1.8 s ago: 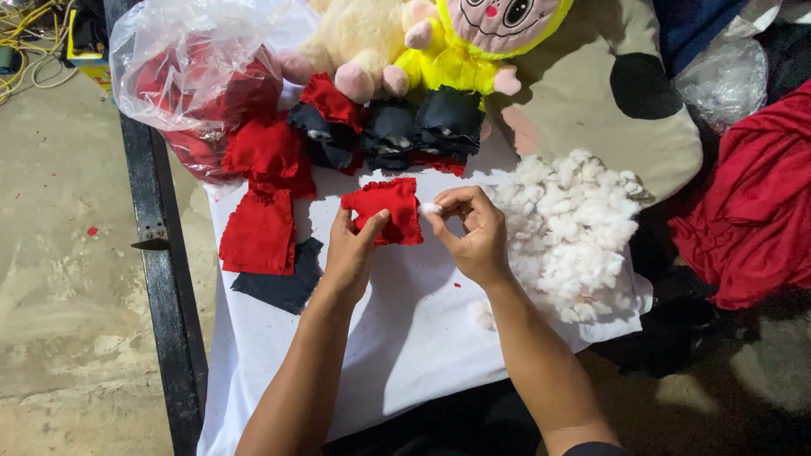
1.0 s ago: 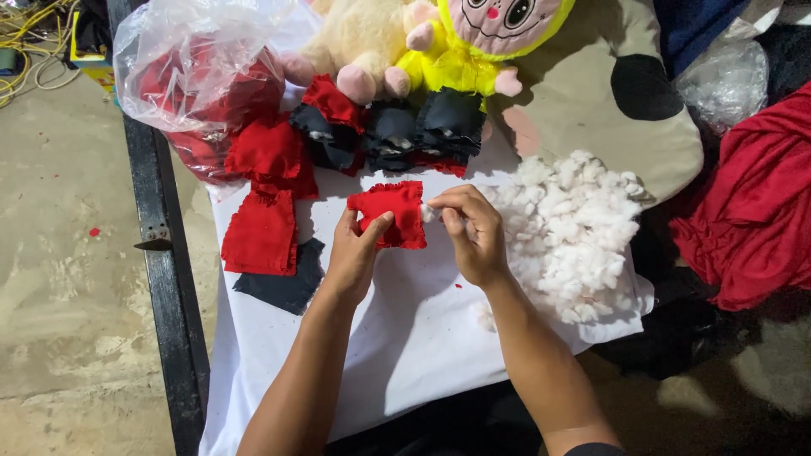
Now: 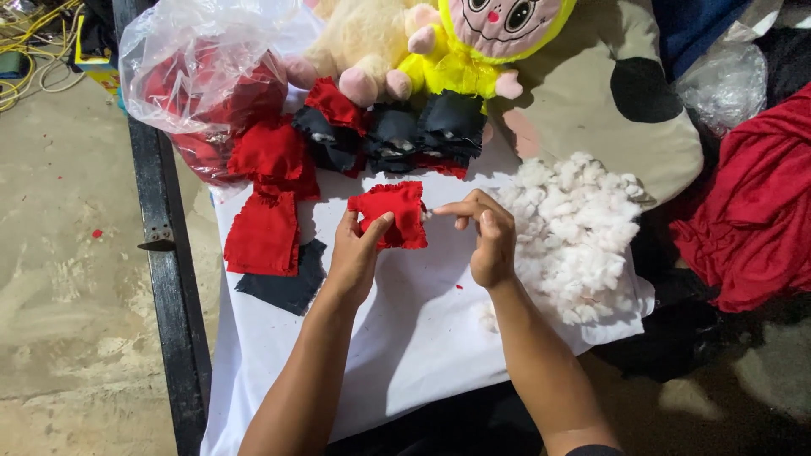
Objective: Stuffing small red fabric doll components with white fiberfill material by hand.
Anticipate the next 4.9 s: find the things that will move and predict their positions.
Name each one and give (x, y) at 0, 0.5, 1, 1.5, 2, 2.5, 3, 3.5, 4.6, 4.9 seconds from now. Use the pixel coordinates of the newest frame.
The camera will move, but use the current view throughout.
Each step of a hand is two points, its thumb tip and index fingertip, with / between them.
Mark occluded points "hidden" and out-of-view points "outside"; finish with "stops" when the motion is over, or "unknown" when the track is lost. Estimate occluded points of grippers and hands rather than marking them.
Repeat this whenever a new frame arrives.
left hand: (396, 211)/(381, 192) (397, 212)/(381, 196) (397, 214)/(378, 198) (400, 214)/(382, 200) (399, 213)/(379, 200) (403, 219)/(384, 205) (398, 226)/(381, 211) (397, 221)/(385, 212) stops
right hand: (489, 210)/(436, 208) (477, 214)/(429, 214) (444, 226)/(410, 220) (430, 235)/(407, 220) (433, 234)/(413, 217) (437, 232)/(408, 221) (458, 225)/(422, 223) (441, 237)/(411, 221) (440, 229)/(424, 219) (435, 239)/(420, 223)

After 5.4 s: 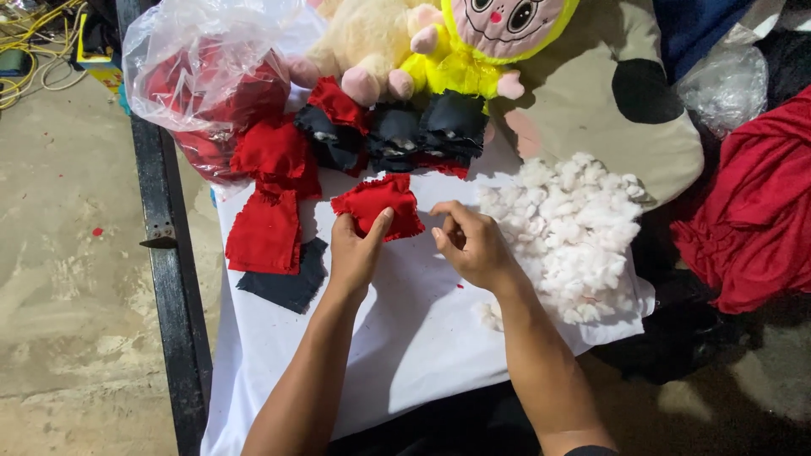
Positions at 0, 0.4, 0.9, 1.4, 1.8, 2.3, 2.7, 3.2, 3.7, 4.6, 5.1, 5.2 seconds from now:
red fabric pouch: (380, 208) (379, 205) (377, 206) (377, 207) (379, 207) (387, 209) (389, 211) stops
white fiberfill tuft: (490, 314) (490, 314) (484, 304) (478, 294) (473, 286) (442, 199) (435, 212) (435, 212) (433, 214) hidden hidden hidden
left hand: (388, 211)/(376, 205) (386, 212)/(373, 204) (390, 207)/(378, 202) (389, 209)/(375, 201) (390, 211)/(377, 202) (392, 216)/(383, 214) (394, 218)/(388, 216) (397, 220)/(391, 211) (403, 218)/(394, 216) stops
right hand: (436, 230)/(429, 217) (443, 260)/(454, 253) (487, 319)/(487, 312) (483, 313)/(474, 307) (466, 297)/(454, 284) (445, 205)/(463, 195) (438, 217)/(449, 198) (438, 211)/(446, 205) (433, 211)/(442, 208) (416, 226)/(419, 218) (432, 216)/(422, 228) (434, 214)/(424, 223)

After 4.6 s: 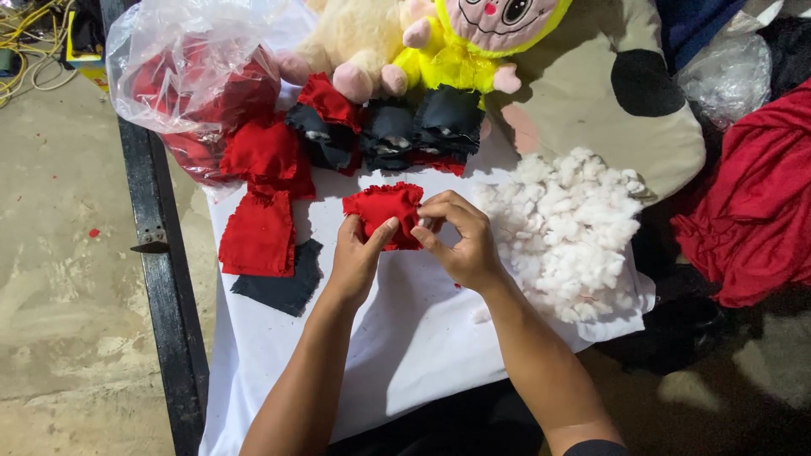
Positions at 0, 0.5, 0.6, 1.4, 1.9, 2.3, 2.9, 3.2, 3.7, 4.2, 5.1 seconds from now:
left hand: (395, 222)/(388, 214) (404, 223)/(394, 216) (399, 223)/(390, 217) (398, 219)/(392, 212) (410, 217)/(400, 207) (414, 223)/(406, 215) (399, 213)/(394, 207) (401, 214)/(395, 203) (405, 219)/(397, 208) (397, 216)/(393, 210) (384, 208)/(388, 209)
right hand: (412, 228)/(416, 219) (428, 218)/(419, 229) (431, 215)/(420, 224) (406, 231)/(419, 208) (412, 226)/(415, 223) (418, 224)/(427, 240) (408, 230)/(414, 213) (407, 229)/(425, 211) (411, 224)/(414, 231) (403, 236)/(419, 238) (403, 230)/(406, 222)

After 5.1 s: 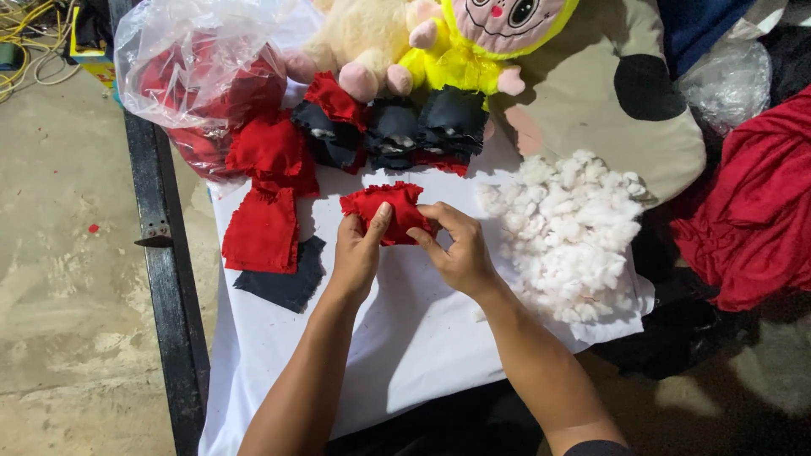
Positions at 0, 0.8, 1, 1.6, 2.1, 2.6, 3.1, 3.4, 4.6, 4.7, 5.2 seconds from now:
red fabric pouch: (387, 213) (390, 220) (392, 223) (393, 225) (391, 223) (391, 225) (391, 228) (395, 230) (397, 221) (401, 223) (393, 220)
left hand: (388, 207)/(392, 207) (396, 212)/(396, 215) (401, 216)/(396, 218) (399, 218)/(392, 222) (392, 214)/(389, 220) (392, 215)/(388, 223) (385, 206)/(387, 224) (397, 215)/(389, 223) (425, 225)/(418, 222) (428, 227)/(421, 226) (421, 210)/(421, 219)
right hand: (407, 227)/(410, 220) (409, 243)/(419, 244) (412, 244)/(423, 254) (409, 246)/(420, 256) (408, 244)/(417, 238) (416, 240)/(423, 254) (425, 240)/(422, 228) (415, 242)/(430, 218) (416, 237)/(408, 228) (410, 242)/(406, 232) (441, 229)/(420, 216)

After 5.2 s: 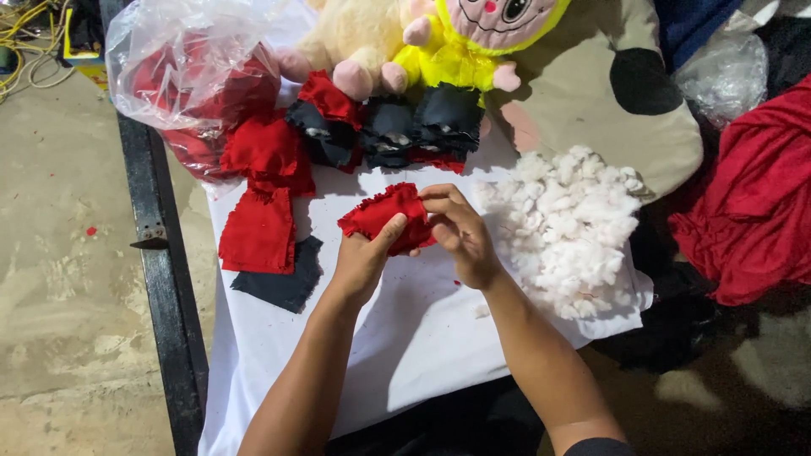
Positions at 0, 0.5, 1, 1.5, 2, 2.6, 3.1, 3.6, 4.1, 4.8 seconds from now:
red fabric pouch: (389, 219) (383, 212) (385, 213) (391, 219) (394, 231) (395, 220) (403, 231) (393, 219) (392, 209) (406, 225)
white fiberfill tuft: (482, 310) (482, 310) (467, 293) (448, 271) (423, 242) hidden hidden hidden hidden hidden
left hand: (417, 209)/(417, 217) (420, 216)/(404, 217) (413, 223)/(392, 222) (416, 231)/(396, 226) (386, 236)/(400, 234) (410, 224)/(405, 222) (429, 243)/(419, 232) (415, 225)/(407, 221) (387, 201)/(383, 189) (408, 213)/(416, 210)
right hand: (438, 227)/(417, 215) (439, 222)/(434, 223) (479, 317)/(477, 305) (474, 319)/(464, 316) (428, 237)/(442, 235) (425, 225)/(421, 216) (429, 217)/(438, 223) (411, 237)/(409, 231) (425, 220)/(415, 215) (410, 239)/(419, 238)

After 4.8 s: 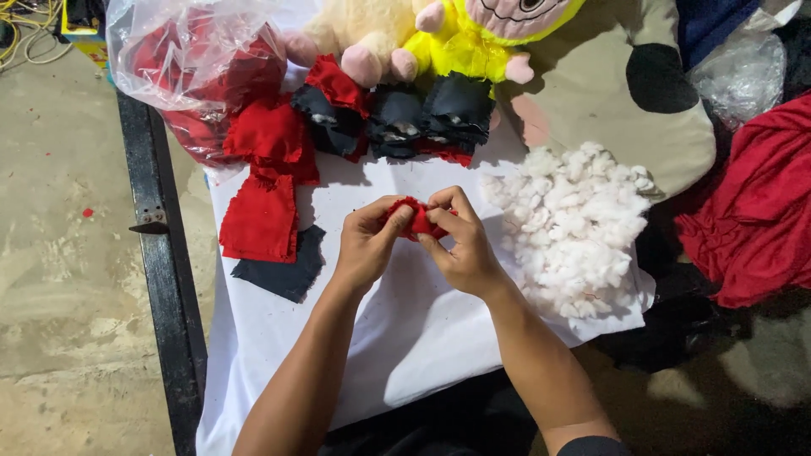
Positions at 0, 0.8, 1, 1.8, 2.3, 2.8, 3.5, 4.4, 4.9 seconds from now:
red fabric pouch: (413, 218) (413, 222) (412, 224) (415, 218) (508, 175) (517, 126) (503, 135) (515, 139) (515, 139)
small stack of dark fabric pouches: (457, 106) (457, 106) (457, 106) (457, 106) (457, 106) (457, 106) (457, 106) (416, 213) (420, 234)
left hand: (416, 205)/(424, 203) (393, 196)/(411, 199) (401, 201)/(415, 205) (403, 205)/(415, 207) (386, 195)/(401, 191) (398, 203)/(413, 200) (402, 208)/(418, 205) (434, 236)/(414, 175) (410, 245)/(432, 210)
right hand: (417, 232)/(426, 231) (408, 238)/(420, 224) (412, 241)/(421, 238) (414, 223)/(424, 223) (516, 189)/(524, 192) (522, 158)/(525, 162) (481, 142)/(493, 130) (436, 208)/(441, 210) (495, 241)/(501, 224)

